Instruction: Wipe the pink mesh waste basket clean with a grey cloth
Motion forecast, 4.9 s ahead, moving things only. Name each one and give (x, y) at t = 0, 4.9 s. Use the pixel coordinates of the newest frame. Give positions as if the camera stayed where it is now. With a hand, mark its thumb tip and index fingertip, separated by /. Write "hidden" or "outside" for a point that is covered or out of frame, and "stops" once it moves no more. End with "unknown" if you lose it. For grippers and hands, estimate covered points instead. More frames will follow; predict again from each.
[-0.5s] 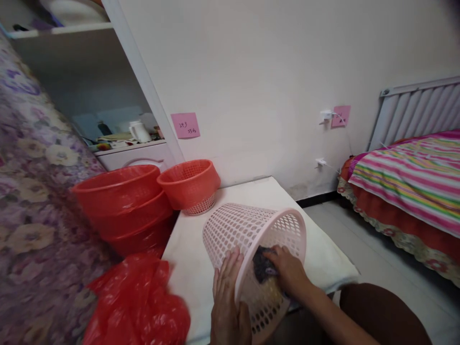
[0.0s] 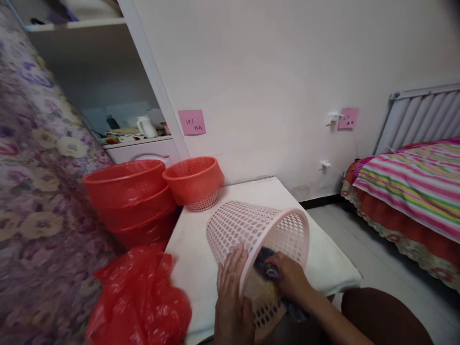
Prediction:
pink mesh waste basket: (257, 257) (266, 251)
right hand: (277, 279)/(263, 267) (272, 259)/(262, 255)

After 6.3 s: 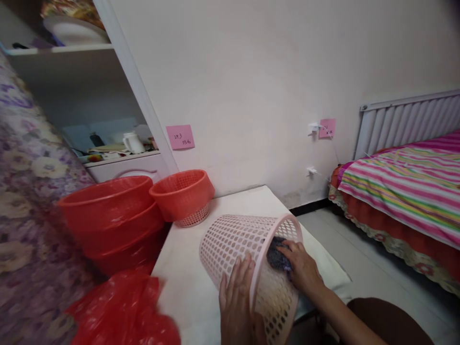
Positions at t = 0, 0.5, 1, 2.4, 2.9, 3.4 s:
grey cloth: (278, 255) (266, 307) (274, 264) (264, 271) (268, 275) (273, 280)
right hand: (293, 268)/(275, 251) (266, 314)/(260, 309) (276, 272)/(262, 258) (257, 275)/(246, 260) unknown

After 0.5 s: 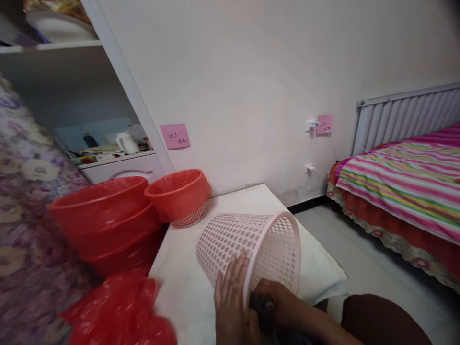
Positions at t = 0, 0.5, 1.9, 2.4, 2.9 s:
pink mesh waste basket: (249, 259) (248, 261) hidden (240, 269) (238, 271)
grey cloth: (263, 307) (271, 263) (260, 270) (265, 275) (270, 279)
right hand: (263, 314)/(257, 309) (273, 271)/(259, 257) (254, 274)/(243, 260) unknown

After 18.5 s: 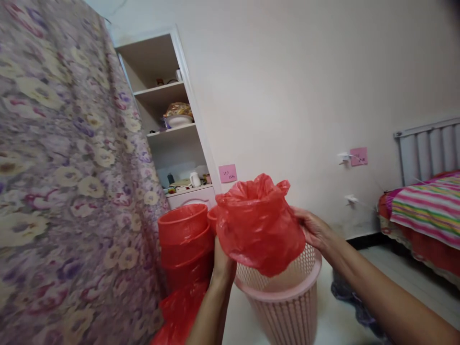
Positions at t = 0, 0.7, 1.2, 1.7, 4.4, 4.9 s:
red plastic bag: (259, 225) (286, 257) (292, 260) (286, 258) hidden (267, 253)
right hand: (287, 220)/(277, 205) (317, 233)/(314, 225) (330, 245)/(324, 236) (328, 268)/(322, 266) unknown

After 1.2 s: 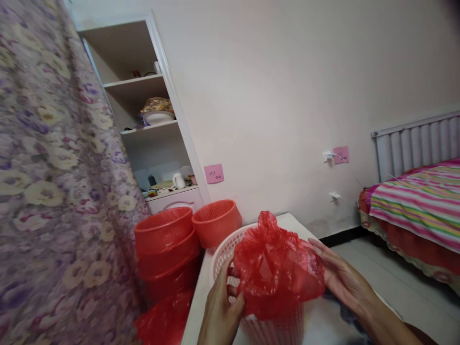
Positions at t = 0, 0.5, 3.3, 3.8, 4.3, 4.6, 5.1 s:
red plastic bag: (277, 268) (270, 268) hidden (251, 262) (254, 262) stops
left hand: (245, 290)/(236, 255) (239, 282)/(230, 266) unknown
right hand: (314, 249)/(309, 239) (313, 276)/(307, 273) unknown

